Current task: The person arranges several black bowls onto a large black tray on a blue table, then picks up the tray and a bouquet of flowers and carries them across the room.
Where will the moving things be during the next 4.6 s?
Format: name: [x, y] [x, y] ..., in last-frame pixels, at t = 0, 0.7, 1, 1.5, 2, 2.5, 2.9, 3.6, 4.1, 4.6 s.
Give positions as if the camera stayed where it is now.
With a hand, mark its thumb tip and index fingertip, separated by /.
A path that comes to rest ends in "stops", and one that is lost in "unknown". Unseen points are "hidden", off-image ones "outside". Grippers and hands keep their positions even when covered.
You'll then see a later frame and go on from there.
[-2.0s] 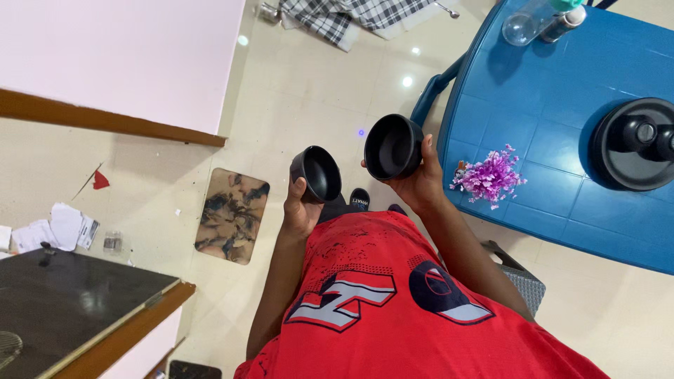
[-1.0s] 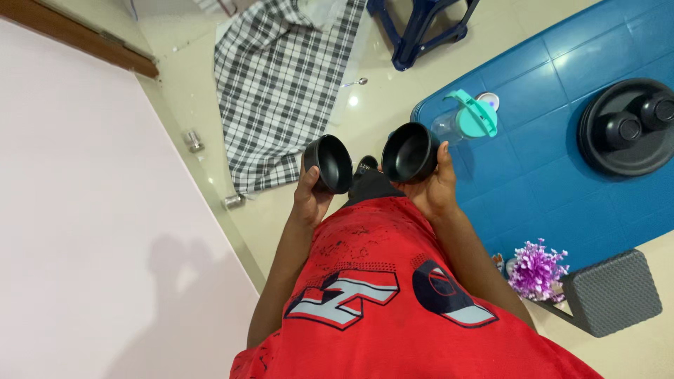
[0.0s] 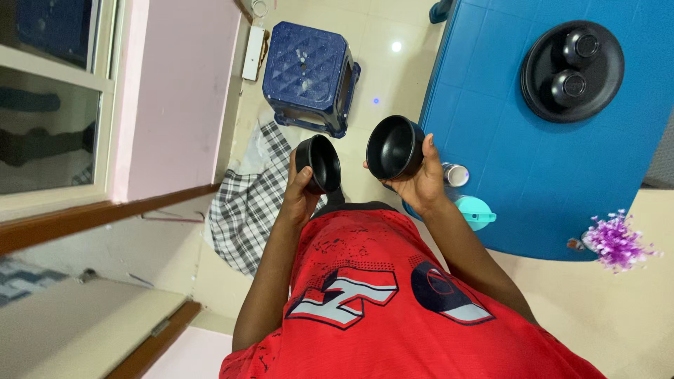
black bowl: [318, 164] [415, 49] [470, 15] [530, 5] [588, 22] [572, 39] [577, 41] stops
black bowl: [395, 148] outside outside outside outside outside outside outside outside outside
left hand: [309, 168]/[312, 145] [408, 41]/[413, 38] [463, 11]/[461, 13] [534, 18]/[526, 3] [555, 50]/[604, 16] [538, 63]/[581, 27] [546, 64]/[587, 33] [541, 65]/[581, 33] [544, 69]/[580, 35] [542, 55]/[573, 27]
right hand: [434, 134]/[384, 132] [527, 85]/[478, 67] [597, 61]/[543, 37] [601, 74]/[557, 61] [618, 53]/[588, 51] [589, 78]/[567, 89] [619, 62]/[666, 76] [593, 70]/[639, 64] [591, 62]/[635, 52] [562, 81]/[600, 102]

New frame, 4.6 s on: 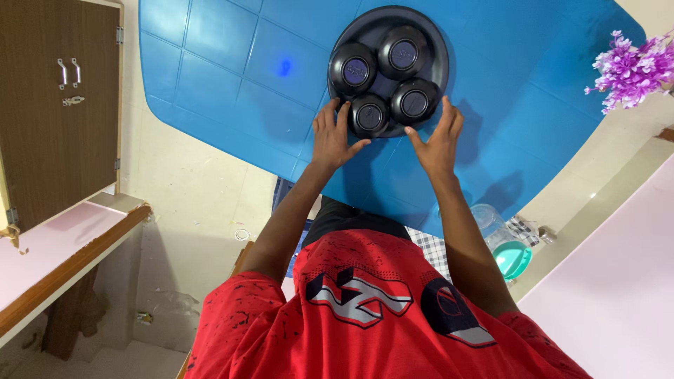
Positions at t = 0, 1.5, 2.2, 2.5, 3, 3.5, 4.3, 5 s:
black bowl: [369, 116] [372, 122] [372, 124] [366, 136] [366, 116] [384, 93] [377, 103] [346, 76]
black bowl: [415, 102] [410, 93] [385, 76] [388, 85] [387, 88] [404, 102] [406, 93] [428, 107]
black bowl: [353, 68] [369, 71] hidden hidden hidden hidden hidden [393, 99]
left hand: [369, 142]/[346, 102] [371, 101]/[350, 64] [389, 151]/[360, 96] [374, 158]/[357, 114] [374, 144]/[355, 96] [391, 122]/[375, 68] [385, 125]/[362, 77] [360, 108]/[340, 58]
right hand: [406, 130]/[448, 96] [394, 119]/[424, 72] [371, 105]/[394, 59] [371, 111]/[401, 67] [382, 121]/[399, 74] [385, 121]/[407, 81] [384, 118]/[410, 85] [403, 124]/[438, 106]

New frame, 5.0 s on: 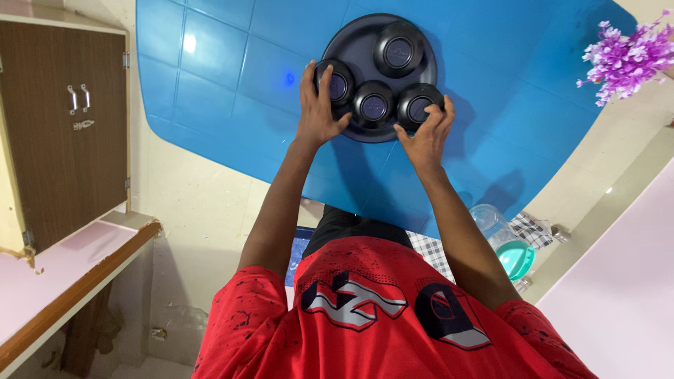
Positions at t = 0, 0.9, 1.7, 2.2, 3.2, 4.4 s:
black bowl: [334, 82] [342, 60] [336, 46] [347, 62] [351, 75] [343, 76]
black bowl: [419, 107] [416, 91] [412, 93] [421, 90] [406, 94] [405, 105]
left hand: [350, 112]/[326, 64] [357, 126]/[332, 84] [358, 114]/[330, 40] [356, 129]/[355, 60] [355, 151]/[348, 85] [379, 148]/[338, 95]
right hand: [396, 126]/[428, 106] [395, 121]/[443, 84] [386, 124]/[436, 85] [391, 122]/[437, 77] [394, 133]/[426, 79] [409, 90]/[432, 62]

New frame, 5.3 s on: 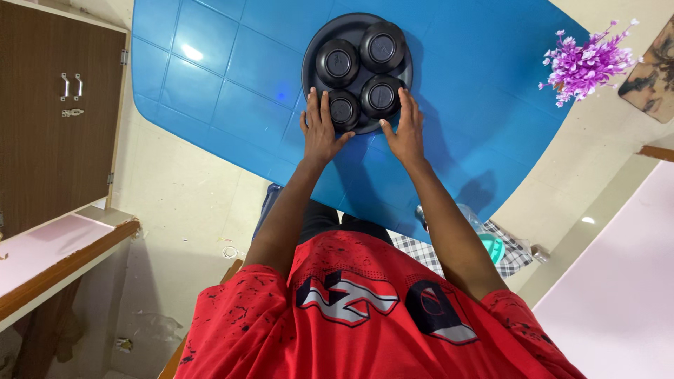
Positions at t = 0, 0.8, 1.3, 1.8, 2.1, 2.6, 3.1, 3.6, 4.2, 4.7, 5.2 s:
left hand: [355, 135]/[324, 92] [350, 142]/[342, 78] [322, 140]/[297, 88] [211, 189]/[198, 168] [261, 170]/[250, 165] [290, 190]/[279, 182] [353, 246]/[348, 232] [403, 267]/[394, 255] [415, 251]/[407, 239] [438, 278]/[427, 262] [459, 295]/[448, 282]
right hand: [383, 121]/[404, 89] [374, 68]/[397, 34] [398, 138]/[417, 126] [364, 269]/[365, 272] [371, 243]/[374, 238] [395, 284]/[394, 280] [410, 342]/[405, 337] [381, 340]/[377, 334] [456, 348]/[451, 341] [462, 356]/[457, 348] [534, 370]/[526, 364]

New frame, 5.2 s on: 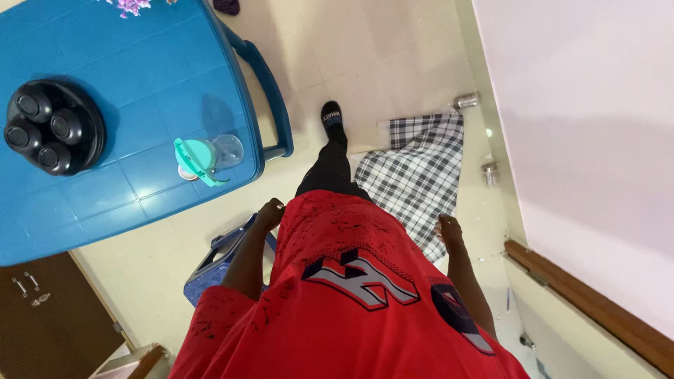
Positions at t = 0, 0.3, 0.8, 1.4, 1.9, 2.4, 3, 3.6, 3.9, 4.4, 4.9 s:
left hand: [291, 205]/[282, 202] [302, 177]/[292, 177] [298, 74]/[289, 79] [402, 60]/[396, 78] [372, 20]/[368, 42] outside outside outside outside outside [345, 20]/[355, 22]
right hand: [436, 210]/[436, 212] [427, 140]/[428, 143] [451, 44]/[451, 47] outside outside outside outside outside outside outside [208, 10]/[216, 6]

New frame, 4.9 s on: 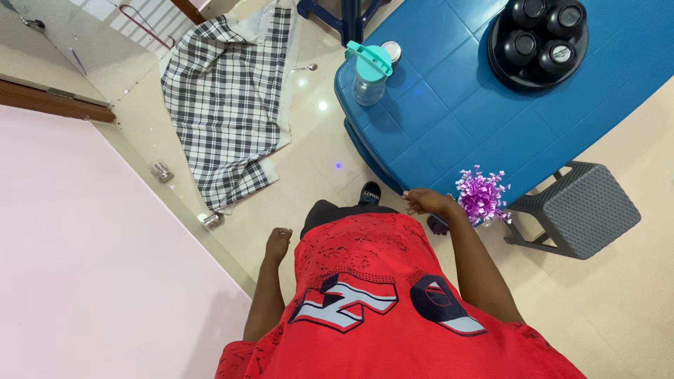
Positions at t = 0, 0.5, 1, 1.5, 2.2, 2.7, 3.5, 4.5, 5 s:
black bowl: [567, 19] [567, 19] [567, 19] [567, 19] [567, 19] [567, 19] [567, 19] [567, 19] outside
black bowl: [529, 11] [529, 11] [529, 11] [529, 11] [529, 11] [529, 11] [529, 11] [529, 11] outside
black bowl: [556, 57] [556, 57] [556, 57] [556, 57] [556, 57] [556, 57] [556, 57] [556, 57] outside
black bowl: [520, 47] [520, 47] [520, 47] [520, 47] [520, 47] [520, 47] [520, 47] [520, 47] outside
large round black tray: [538, 40] [538, 40] [538, 40] [538, 40] [538, 40] [538, 40] [540, 40] [448, 24] outside
clear bottle with teal lid: [371, 73] [371, 73] [350, 42] outside outside outside stops
small steel bottle: [391, 53] [391, 53] [391, 53] [384, 47] outside outside stops
left hand: [293, 226]/[289, 229] [307, 133]/[301, 129] [332, 34]/[338, 12] outside outside outside outside [407, 16]/outside outside
right hand: [405, 192]/[405, 199] [389, 100]/[407, 81] [339, 50]/[367, 21] [370, 40]/[399, 10] outside outside [518, 84]/[517, 99] [427, 65]/[437, 70] outside

